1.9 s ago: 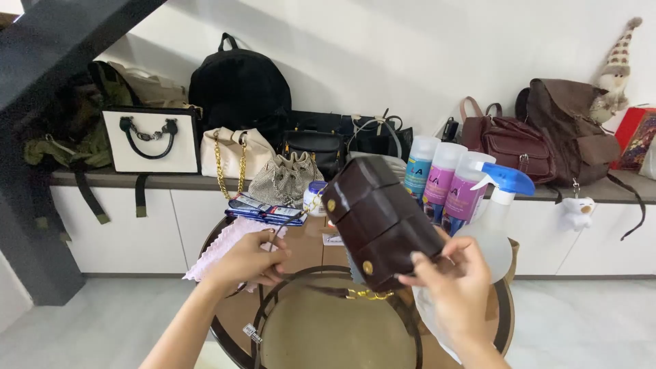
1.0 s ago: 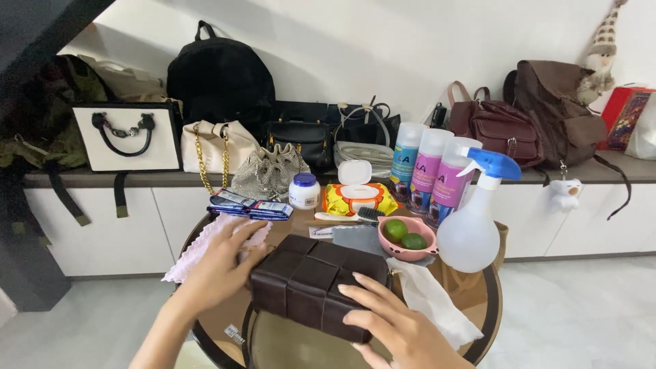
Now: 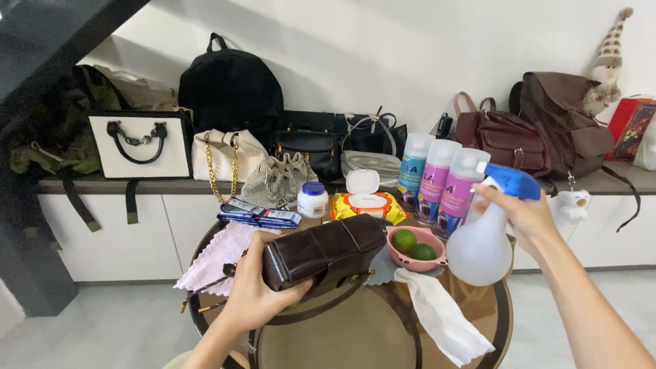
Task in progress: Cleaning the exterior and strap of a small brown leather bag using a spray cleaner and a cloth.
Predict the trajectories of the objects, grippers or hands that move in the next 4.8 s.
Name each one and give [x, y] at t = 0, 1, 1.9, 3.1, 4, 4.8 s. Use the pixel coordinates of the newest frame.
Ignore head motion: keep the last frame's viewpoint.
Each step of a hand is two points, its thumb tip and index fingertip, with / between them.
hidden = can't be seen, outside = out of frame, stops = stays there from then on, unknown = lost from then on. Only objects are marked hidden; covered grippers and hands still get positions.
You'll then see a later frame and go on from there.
small brown leather bag: [324, 254] [319, 261] [324, 258] [326, 259] [315, 264] [324, 262]
spray bottle with blue trigger: [482, 238] [454, 316] [502, 275] [481, 241] stops
white wiping cloth: [443, 316] [443, 316] [443, 316] [443, 316] [349, 223] [338, 252]
left hand: [307, 283]/[286, 245] [311, 289]/[283, 246] [308, 290]/[286, 246] [315, 295]/[298, 242] [313, 294]/[294, 247] [310, 299]/[282, 235]
right hand: [476, 187]/[487, 183] [357, 261]/[355, 255] [452, 198]/[448, 183] [427, 297]/[444, 287] [356, 243]/[345, 214] [292, 303]/[289, 255]

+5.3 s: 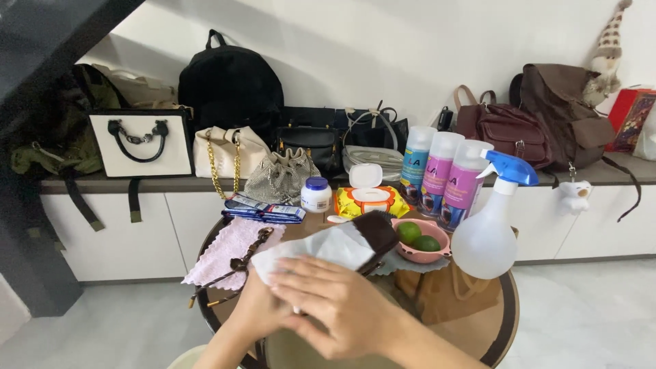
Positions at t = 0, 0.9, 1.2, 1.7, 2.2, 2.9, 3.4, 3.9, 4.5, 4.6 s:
small brown leather bag: [333, 256] [339, 255] [319, 261] [321, 259] [327, 257] [332, 248] [325, 250] [331, 253] [323, 256] [324, 258]
white wiping cloth: [316, 252] [314, 266] [331, 238] [333, 236] [275, 264] [278, 281] [275, 247] [266, 261] stops
left hand: [320, 291]/[299, 246] [316, 299]/[303, 249] [316, 290]/[305, 248] [317, 289]/[304, 247] [317, 288]/[307, 266] [309, 285]/[292, 245] [314, 279]/[306, 247] [311, 288]/[301, 277] [315, 280]/[304, 255] [315, 281]/[304, 250]
right hand: [283, 320]/[269, 287] [301, 307]/[286, 285] [317, 278]/[310, 244] [351, 253]/[320, 236] [306, 258]/[276, 258] [287, 287]/[293, 289] [285, 251]/[271, 248] [273, 264]/[285, 264] [271, 250]/[277, 254] [272, 249]/[278, 259]

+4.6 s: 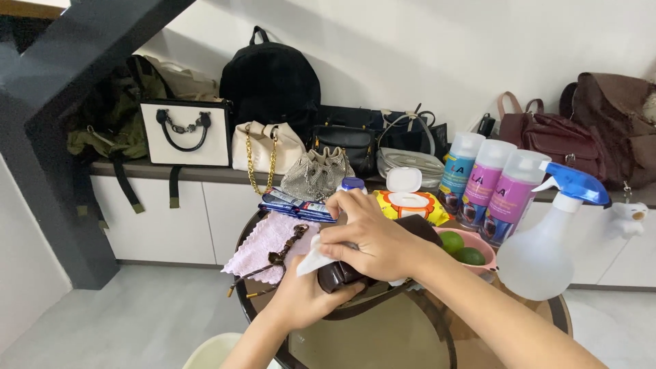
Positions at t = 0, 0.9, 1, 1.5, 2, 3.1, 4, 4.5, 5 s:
white wiping cloth: [318, 256] [391, 234] [392, 232] [391, 231] [389, 238] [395, 239] [393, 241] [430, 234] [402, 226]
left hand: [359, 283]/[348, 250] [364, 289]/[353, 249] [365, 289]/[353, 249] [365, 286]/[349, 245] [368, 294]/[350, 256] [366, 295]/[353, 248] [361, 289]/[348, 251] [363, 289]/[348, 254] [366, 294]/[349, 249]
right hand: [322, 247]/[324, 257] [388, 239]/[377, 233] [391, 249]/[371, 237] [391, 254]/[366, 233] [384, 246]/[390, 250] [390, 255]/[372, 235] [382, 252]/[377, 272] [465, 216]/[447, 214] [379, 260]/[383, 220]

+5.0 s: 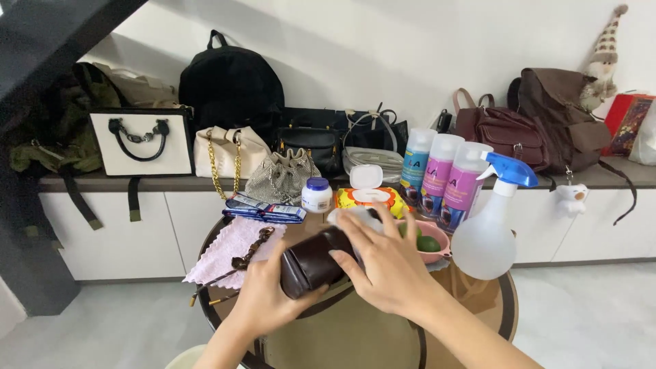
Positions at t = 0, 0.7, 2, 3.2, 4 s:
small brown leather bag: [326, 258] [332, 261] [338, 243] [337, 283] [338, 279]
white wiping cloth: [355, 219] [356, 223] [386, 229] [349, 214] [352, 217]
left hand: [325, 288]/[307, 246] [321, 291]/[308, 242] [343, 272]/[319, 228] [334, 204]/[347, 189] [332, 211]/[346, 197]
right hand: [334, 254]/[338, 215] [326, 286]/[328, 221] [395, 233]/[385, 215] [324, 245]/[326, 197] [335, 255]/[333, 219]

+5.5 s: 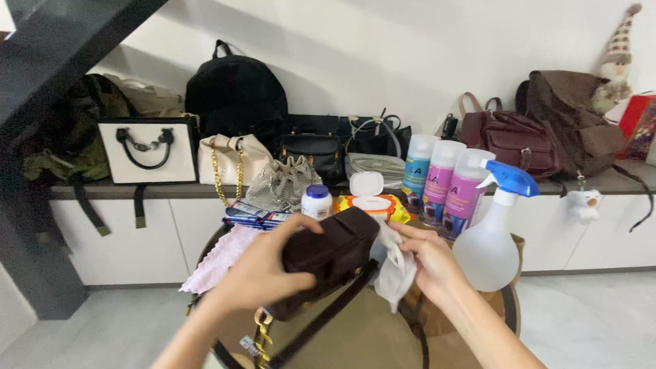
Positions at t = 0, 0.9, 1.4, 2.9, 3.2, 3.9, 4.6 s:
white wiping cloth: [394, 269] [386, 267] [379, 286] [391, 272] [411, 264] [389, 265] [380, 277]
left hand: [306, 282]/[317, 237] [377, 269]/[350, 225] [378, 266]/[367, 230] [373, 265]/[365, 222] [372, 267]/[365, 224] [331, 215]/[343, 214] [334, 235]/[338, 239]
right hand: [399, 250]/[389, 223] [384, 248]/[369, 208] [379, 261]/[376, 240] [394, 243]/[394, 239] [403, 236]/[406, 224] [388, 218]/[365, 195] [360, 250]/[356, 208]

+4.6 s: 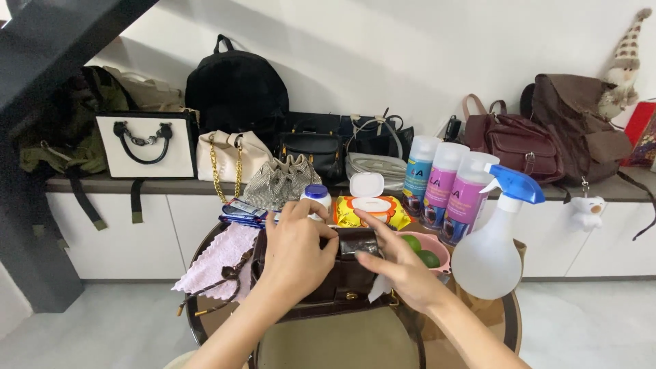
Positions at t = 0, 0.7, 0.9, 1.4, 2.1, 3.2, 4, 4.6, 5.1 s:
white wiping cloth: [377, 283] [383, 255] [378, 250] [397, 236] [310, 221] [328, 225] [312, 234] [304, 221] [377, 162]
left hand: [332, 238]/[336, 242] [320, 229]/[315, 235] [295, 216]/[291, 222] [327, 232]/[315, 241] [268, 196]/[275, 199] [315, 229]/[316, 228] [293, 224]/[300, 230] [283, 207]/[292, 205] [288, 272]/[279, 203]
right hand: [357, 254]/[355, 210] [368, 277]/[374, 232] [392, 261]/[382, 254] [422, 237]/[424, 240] [381, 242]/[383, 255] [411, 223]/[404, 222] [391, 265]/[384, 266] [329, 257]/[342, 204] [359, 152]/[381, 139]

